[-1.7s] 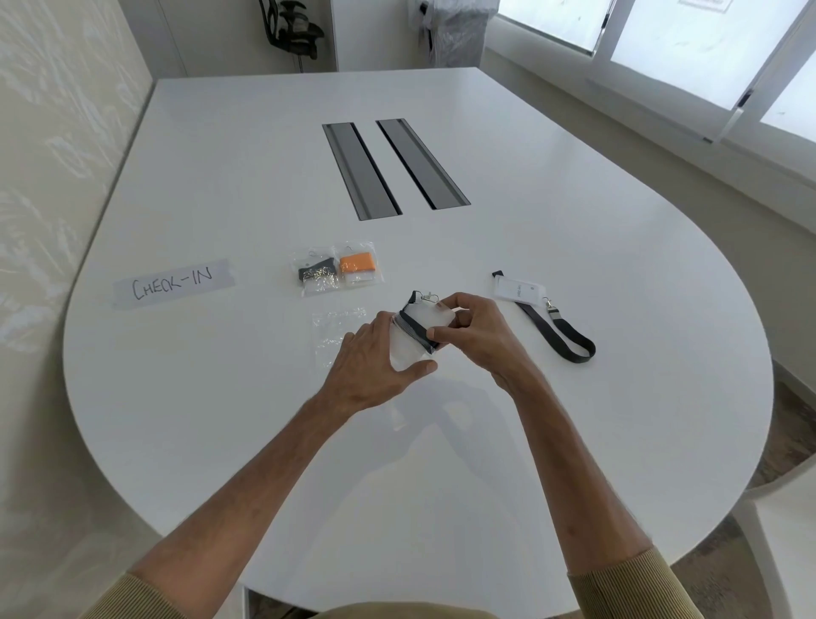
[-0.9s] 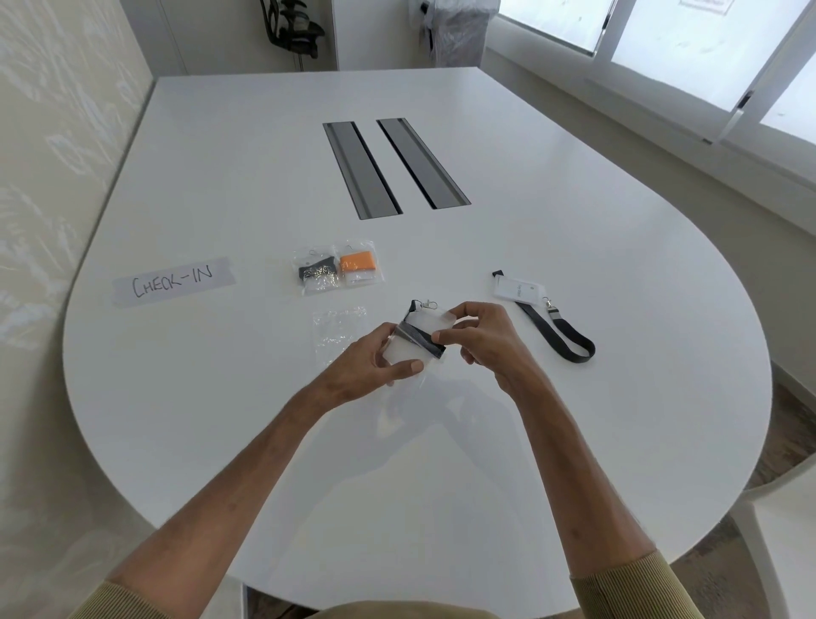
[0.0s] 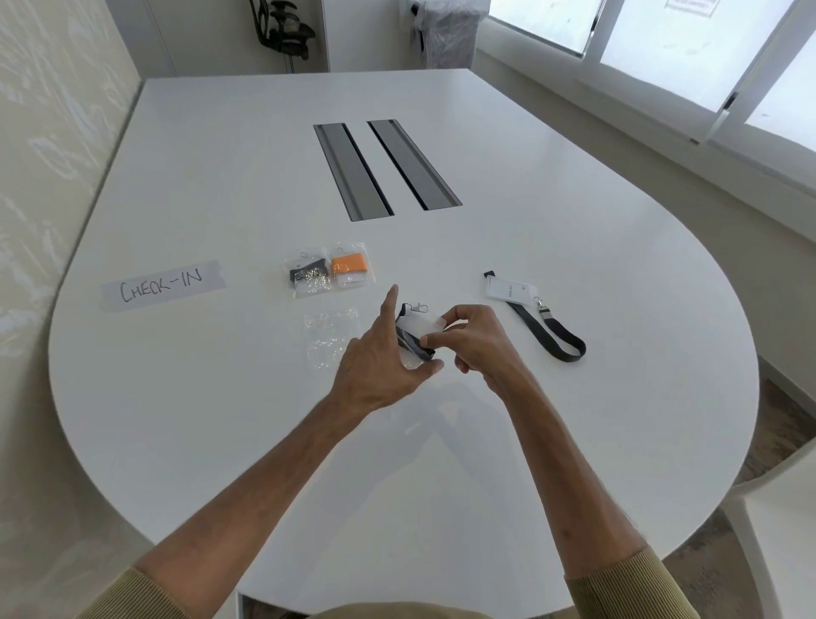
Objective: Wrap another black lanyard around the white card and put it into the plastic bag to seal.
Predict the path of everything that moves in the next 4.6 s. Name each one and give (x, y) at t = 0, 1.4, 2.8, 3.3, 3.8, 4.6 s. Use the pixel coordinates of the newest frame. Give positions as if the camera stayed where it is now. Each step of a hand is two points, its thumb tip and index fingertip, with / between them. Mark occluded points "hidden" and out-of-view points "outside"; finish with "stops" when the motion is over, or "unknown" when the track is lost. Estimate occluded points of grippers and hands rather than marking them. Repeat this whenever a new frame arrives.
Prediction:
white card with black lanyard: (416, 338) (410, 343) (393, 328) (392, 328) (398, 329) (409, 338)
clear plastic bag: (409, 361) (397, 374) (384, 368) (383, 369) (386, 365) (400, 359)
left hand: (441, 363)/(393, 287) (409, 343)/(413, 337) (393, 330)/(397, 325) (392, 328)/(396, 325) (398, 334)/(401, 325) (434, 361)/(393, 307)
right hand: (427, 344)/(442, 339) (440, 341)/(443, 334) (427, 336)/(428, 337) (421, 347)/(423, 335) (417, 314)/(420, 306) (418, 339)/(427, 341)

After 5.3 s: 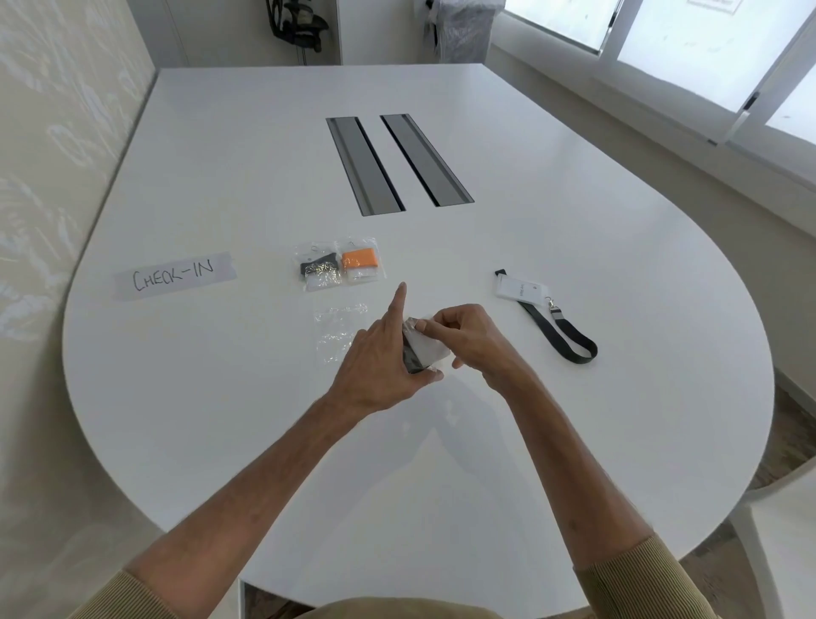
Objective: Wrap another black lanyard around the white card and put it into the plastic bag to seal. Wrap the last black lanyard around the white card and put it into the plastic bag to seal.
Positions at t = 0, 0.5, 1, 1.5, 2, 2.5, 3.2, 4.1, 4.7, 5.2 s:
white card with black lanyard: (420, 347) (420, 352) (418, 360) (409, 366) (399, 359) (403, 353) (418, 334) (396, 304) (391, 304) (393, 297)
clear plastic bag: (413, 361) (410, 362) (411, 365) (405, 368) (396, 362) (402, 354) (418, 332) (397, 306) (392, 304) (395, 297)
left hand: (444, 372)/(400, 282) (410, 331)/(415, 337) (417, 327)/(421, 337) (412, 326)/(414, 338) (398, 308)/(398, 326) (390, 305)/(391, 309) (406, 336)/(404, 309) (380, 316)/(363, 291) (372, 315)/(362, 293) (411, 316)/(412, 290)
right hand: (418, 320)/(433, 346) (426, 322)/(438, 341) (431, 326)/(441, 336) (437, 334)/(433, 345) (425, 326)/(434, 332) (437, 326)/(435, 333) (455, 293)/(450, 301) (414, 301)/(415, 301) (413, 298)/(414, 294) (466, 310)/(463, 300)

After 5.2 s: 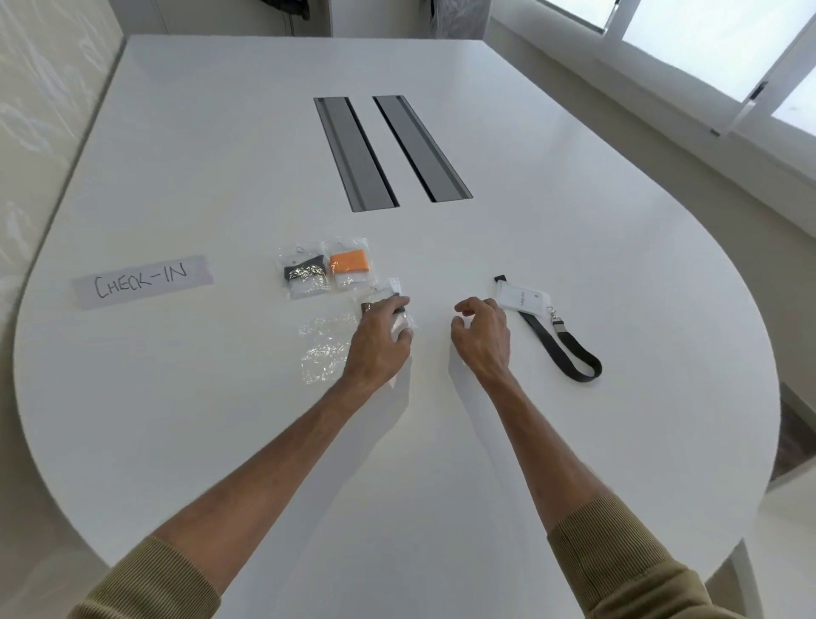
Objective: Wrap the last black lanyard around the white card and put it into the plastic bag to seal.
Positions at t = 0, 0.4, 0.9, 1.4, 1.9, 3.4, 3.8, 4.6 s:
white card with black lanyard: (525, 301) (516, 302) (518, 298) (515, 301) (476, 309) (414, 223) (416, 235) (399, 315)
left hand: (403, 332)/(405, 302) (496, 316)/(493, 296) (504, 305)/(501, 277) (507, 302)/(496, 277) (460, 298)/(456, 294) (378, 241)/(402, 209) (403, 250)/(408, 221) (398, 323)/(415, 294)
right hand: (463, 323)/(460, 311) (541, 322)/(528, 307) (534, 314)/(537, 287) (525, 320)/(526, 286) (498, 329)/(493, 279) (464, 240)/(441, 254) (430, 269)/(416, 270) (420, 295)/(409, 322)

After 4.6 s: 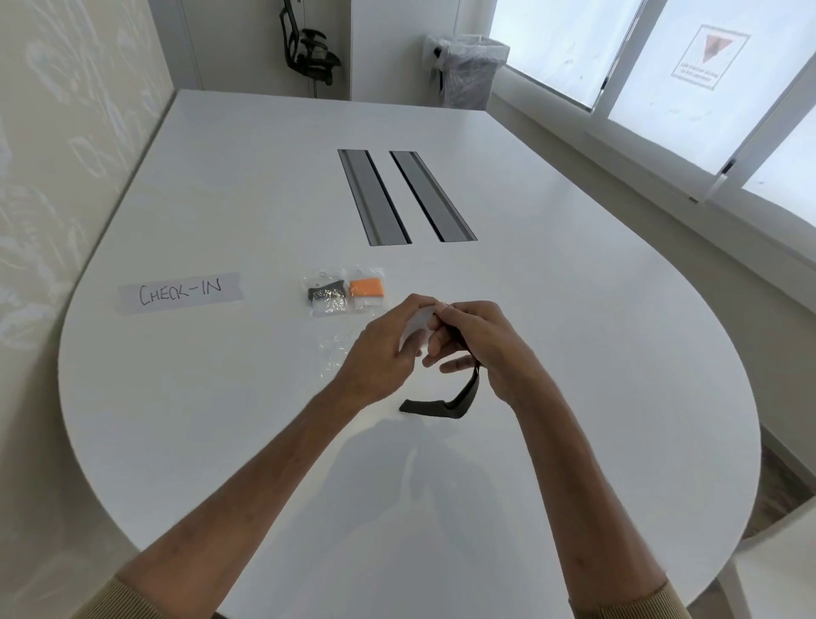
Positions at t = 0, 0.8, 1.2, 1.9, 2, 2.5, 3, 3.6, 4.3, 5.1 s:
white card with black lanyard: (418, 328) (442, 364) (446, 384) (465, 321) (459, 315) (439, 313) (452, 354) (454, 367) (446, 331) (436, 347)
left hand: (419, 333)/(435, 308) (439, 356)/(442, 344) (449, 370)/(437, 367) (457, 300)/(444, 312) (450, 295)/(437, 307) (431, 299)/(420, 302) (449, 340)/(443, 341) (450, 348)/(437, 351) (434, 313)/(424, 325) (420, 351)/(421, 349)
right hand: (441, 308)/(430, 329) (490, 286)/(481, 302) (525, 287)/(488, 305) (457, 351)/(443, 352) (455, 347)/(440, 360) (456, 334)/(445, 355) (475, 312)/(462, 325) (515, 316)/(504, 293) (443, 362)/(429, 376) (444, 354)/(424, 365)

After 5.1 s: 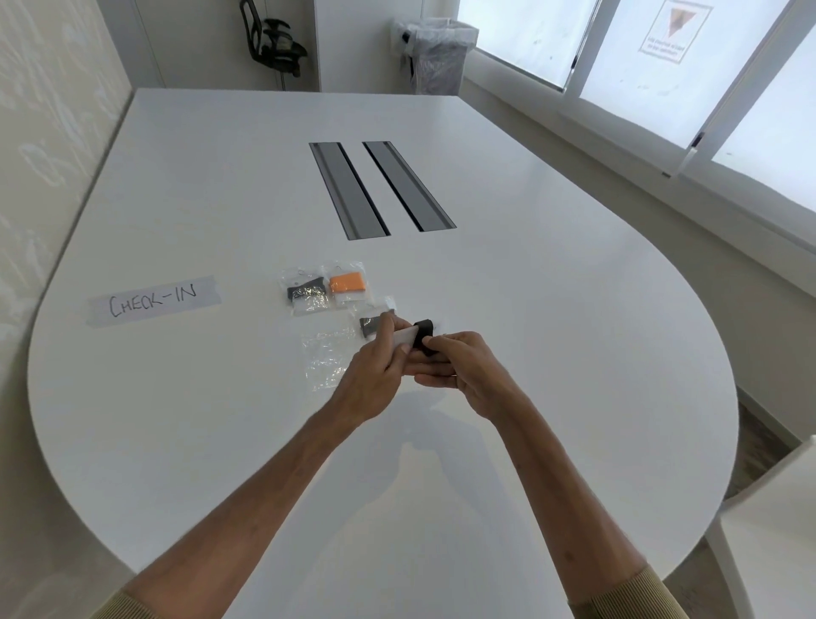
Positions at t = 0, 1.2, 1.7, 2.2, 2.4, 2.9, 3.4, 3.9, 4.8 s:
white card with black lanyard: (420, 338) (463, 398) (459, 397) (436, 398) stops
clear plastic bag: (328, 359) (328, 359) (328, 359) (328, 359) (322, 359) (310, 374) (325, 373) (379, 371) (403, 374)
left hand: (403, 343)/(404, 341) (442, 423)/(452, 386) (438, 413)/(446, 384) (319, 377)/(327, 361) (304, 379)/(311, 370) (306, 379)/(300, 352) (309, 377)/(319, 346) (356, 356)/(366, 330) (400, 345)/(400, 360)
right hand: (427, 345)/(409, 357) (472, 398)/(479, 403) (484, 385)/(484, 385) (361, 387)/(349, 360) (353, 393)/(345, 375) (336, 398)/(327, 394) (359, 364)/(350, 362) (395, 357)/(396, 366) (403, 358)/(407, 368)

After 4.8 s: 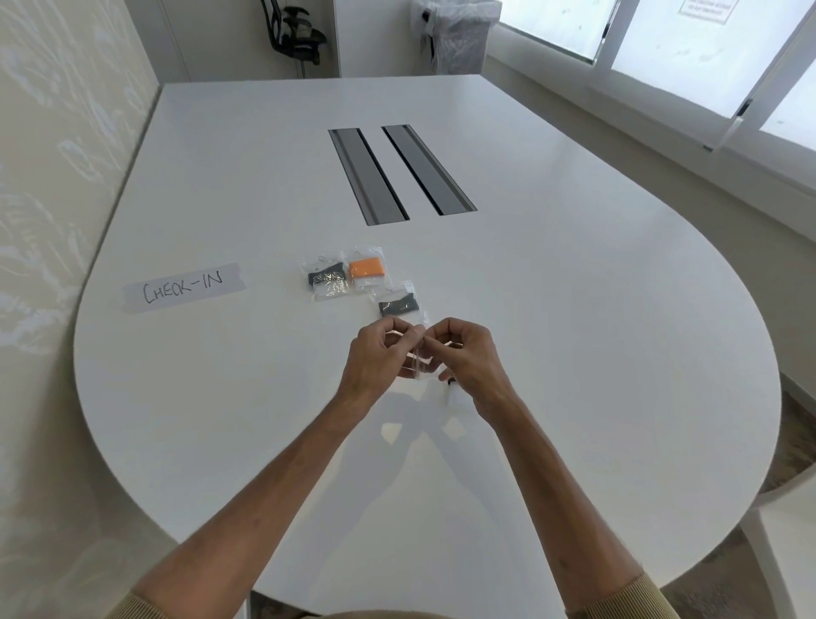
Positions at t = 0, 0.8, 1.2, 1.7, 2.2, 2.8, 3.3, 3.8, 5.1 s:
clear plastic bag: (418, 355) (413, 354) (417, 357) (416, 361) (420, 349) (418, 343) (410, 340) (411, 351) (420, 358)
left hand: (417, 327)/(417, 342) (413, 332)/(412, 339) (413, 330)/(406, 341) (412, 332)/(406, 338) (404, 334)/(393, 343) (403, 329)/(403, 335) (421, 354)/(390, 282) (436, 374)/(422, 309) (442, 374)/(424, 331)
right hand: (420, 340)/(424, 350) (421, 338)/(425, 347) (428, 331)/(425, 349) (420, 347)/(422, 360) (444, 349)/(449, 359) (437, 314)/(442, 342) (429, 331)/(438, 351) (427, 337)/(438, 332) (439, 338)/(432, 339)

